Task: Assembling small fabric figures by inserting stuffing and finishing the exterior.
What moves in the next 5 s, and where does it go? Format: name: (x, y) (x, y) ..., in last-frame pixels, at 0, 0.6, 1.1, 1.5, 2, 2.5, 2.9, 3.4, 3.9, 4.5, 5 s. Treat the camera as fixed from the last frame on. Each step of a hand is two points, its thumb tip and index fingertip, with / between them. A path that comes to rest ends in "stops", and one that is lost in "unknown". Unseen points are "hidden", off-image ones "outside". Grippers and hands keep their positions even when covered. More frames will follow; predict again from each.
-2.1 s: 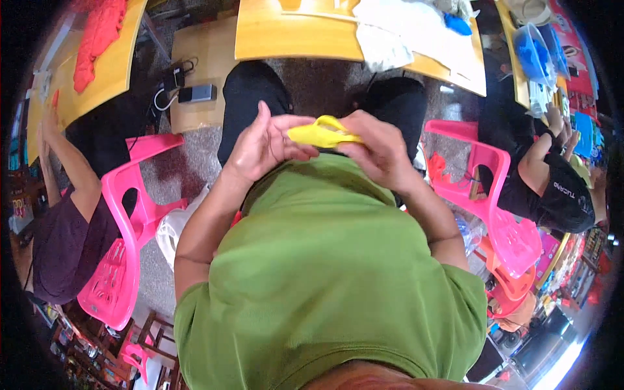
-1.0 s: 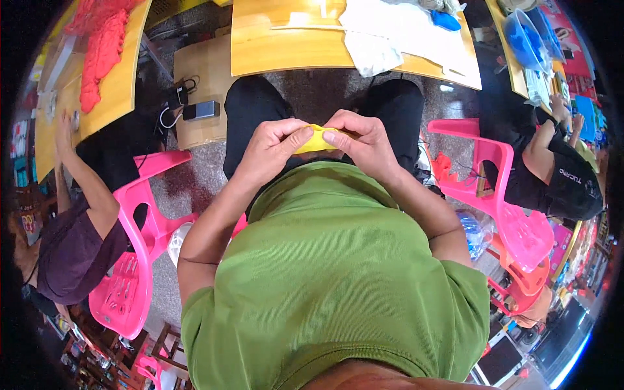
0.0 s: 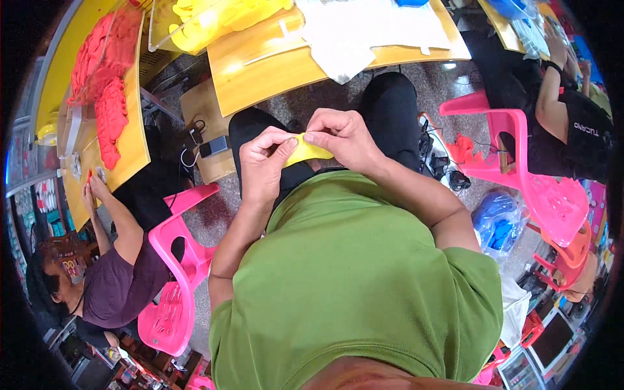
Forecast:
yellow fabric piece: (306, 149) (313, 145) (312, 149) (306, 132) (306, 123) (323, 116) outside hidden hidden hidden hidden
left hand: (294, 141)/(296, 140) (305, 139)/(294, 139) (305, 144)/(308, 157) (296, 126)/(305, 129) (293, 119)/(302, 120) (324, 118)/(325, 126) (247, 80)/(232, 70) (261, 82)/(242, 72) (266, 82)/(245, 72) (266, 79)/(246, 70) (265, 77)/(246, 68)
right hand: (306, 139)/(309, 143) (313, 130)/(318, 136) (309, 136)/(317, 141) (322, 138)/(316, 137) (336, 111)/(325, 120) (325, 131)/(322, 126) outside outside outside outside outside

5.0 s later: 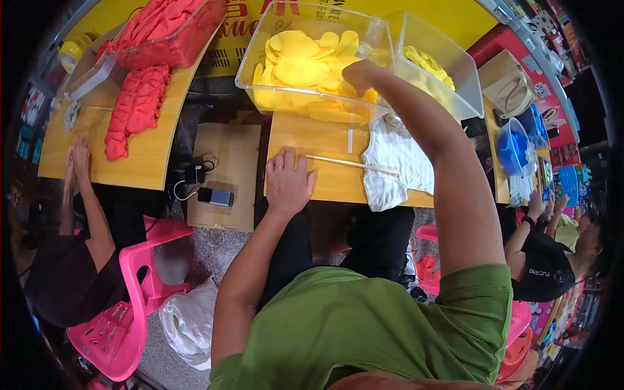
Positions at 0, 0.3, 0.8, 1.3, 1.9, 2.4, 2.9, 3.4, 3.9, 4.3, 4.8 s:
yellow fabric piece: hidden (346, 44) (332, 176) (323, 232) (317, 244) (317, 258) (313, 249) (313, 262) (317, 261) (312, 241) (318, 250)
left hand: (313, 174)/(301, 157) (318, 172)/(306, 155) (308, 193)/(310, 186) (313, 235)/(310, 242) (301, 249)/(299, 245) (317, 251)/(322, 241) (314, 252)/(311, 250) (315, 265)/(318, 258) (305, 260)/(305, 263) (295, 247)/(293, 247) (292, 252)/(294, 253)
right hand: (360, 91)/(352, 81) (360, 47)/(363, 42) (342, 173)/(348, 175) (323, 251)/(332, 242) (318, 260)/(324, 260) (312, 278)/(321, 275) (320, 251)/(329, 250) (321, 254)/(327, 255) (322, 249)/(328, 250) (315, 265)/(319, 241) (334, 253)/(336, 247)

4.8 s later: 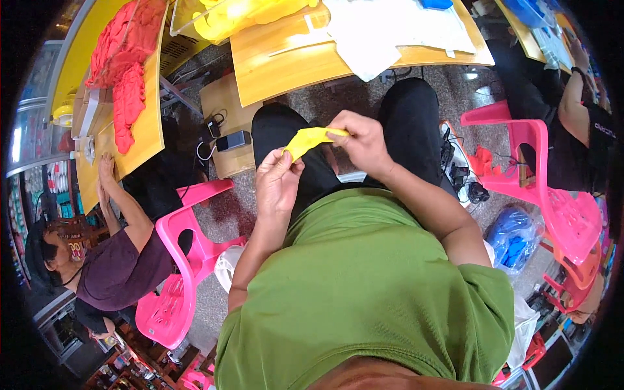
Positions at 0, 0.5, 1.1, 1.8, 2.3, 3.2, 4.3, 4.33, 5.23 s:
yellow fabric piece: (310, 139) (313, 159) (305, 146) (309, 153) (316, 161) (309, 139) (312, 163) (312, 163) (289, 141)
left hand: (284, 151)/(288, 153) (309, 157)/(309, 142) (302, 144)/(297, 138) (309, 149)/(302, 143) (303, 151)/(319, 146) (290, 153)/(304, 161) (308, 152)/(304, 152) (308, 152)/(304, 154) (279, 125)/(279, 126)
right hand: (328, 137)/(328, 130) (319, 147)/(319, 148) (313, 150)/(316, 144) (317, 146)/(321, 144) (320, 147)/(322, 144) (333, 129)/(339, 134) (321, 146)/(330, 145) (322, 146)/(331, 146) (313, 155)/(318, 158)

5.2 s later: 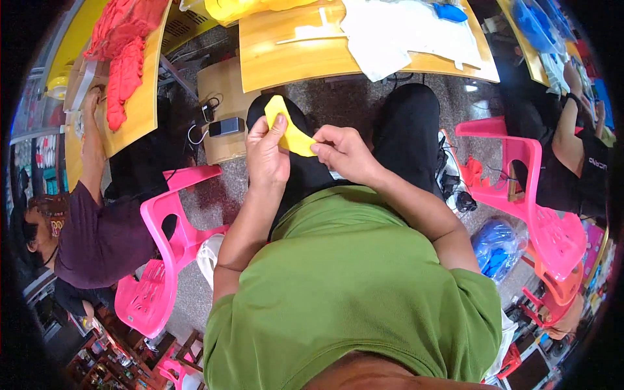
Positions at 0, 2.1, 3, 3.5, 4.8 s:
yellow fabric piece: (290, 132) (253, 105) (290, 131) (285, 138) (293, 144)
wooden stick: (319, 38) (306, 107) (326, 132) (326, 138) (328, 151)
left hand: (281, 114)/(281, 116) (232, 106)/(243, 88) (290, 124)/(293, 124) (267, 122)/(275, 118) (270, 126)/(268, 119)
right hand: (312, 148)/(316, 152) (345, 121)/(347, 117) (339, 144)/(341, 143) (334, 149)/(333, 148) (333, 162)/(331, 160)

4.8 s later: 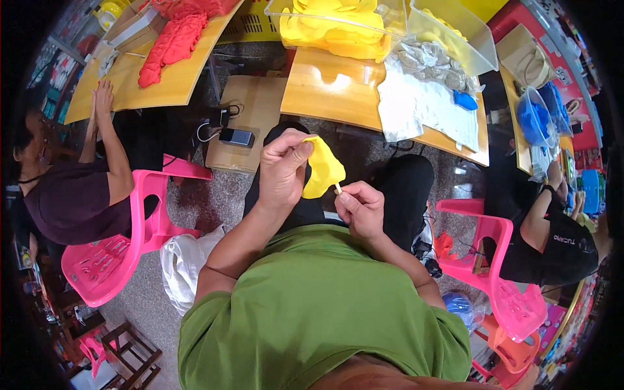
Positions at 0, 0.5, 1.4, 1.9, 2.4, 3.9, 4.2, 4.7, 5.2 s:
wooden stick: (337, 186) (341, 184) (340, 187) (341, 184) (350, 175) (342, 192) (342, 193) (343, 191) (340, 184)
left hand: (310, 145)/(310, 139) (326, 148)/(326, 140) (327, 153)/(321, 154) (333, 169)/(331, 163) (316, 167)/(304, 127) (314, 154)/(313, 156) (320, 159)/(317, 160) (322, 156)/(324, 151) (326, 160)/(324, 159)
right hand: (341, 195)/(339, 194) (344, 192)/(342, 190) (344, 195)/(345, 192) (354, 194)/(357, 193) (356, 187)/(357, 184) (347, 203)/(345, 201) (343, 201)/(342, 198) (347, 200)/(345, 196) (348, 196)/(347, 192)

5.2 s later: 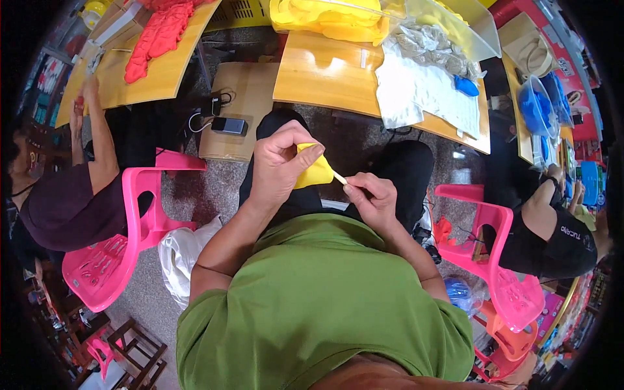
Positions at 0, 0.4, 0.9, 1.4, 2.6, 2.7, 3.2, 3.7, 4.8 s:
yellow fabric piece: (314, 168) (313, 170) (315, 165) (283, 132) (327, 69) (328, 69) (331, 64) stops
wooden stick: (337, 176) (338, 178) (338, 183) (359, 123) (359, 65) stops
small plastic bag of stuffing: hidden hidden hidden hidden (431, 48) (433, 41) (414, 64) (346, 128) (342, 158)
left hand: (322, 152)/(321, 151) (323, 156)/(319, 153) (304, 144)/(309, 140) (261, 105)/(273, 103) (322, 58)/(313, 44) (324, 60)/(314, 43) (380, 72)/(380, 59) (336, 108)/(340, 113) (338, 166)/(340, 126)
right hand: (346, 187)/(345, 184) (345, 187)/(346, 185) (343, 194)/(342, 191) (378, 146)/(378, 147) (423, 34)/(423, 35) (435, 30)/(434, 30) (435, 53)/(432, 52) (345, 144)/(346, 109) (355, 151)/(357, 141)

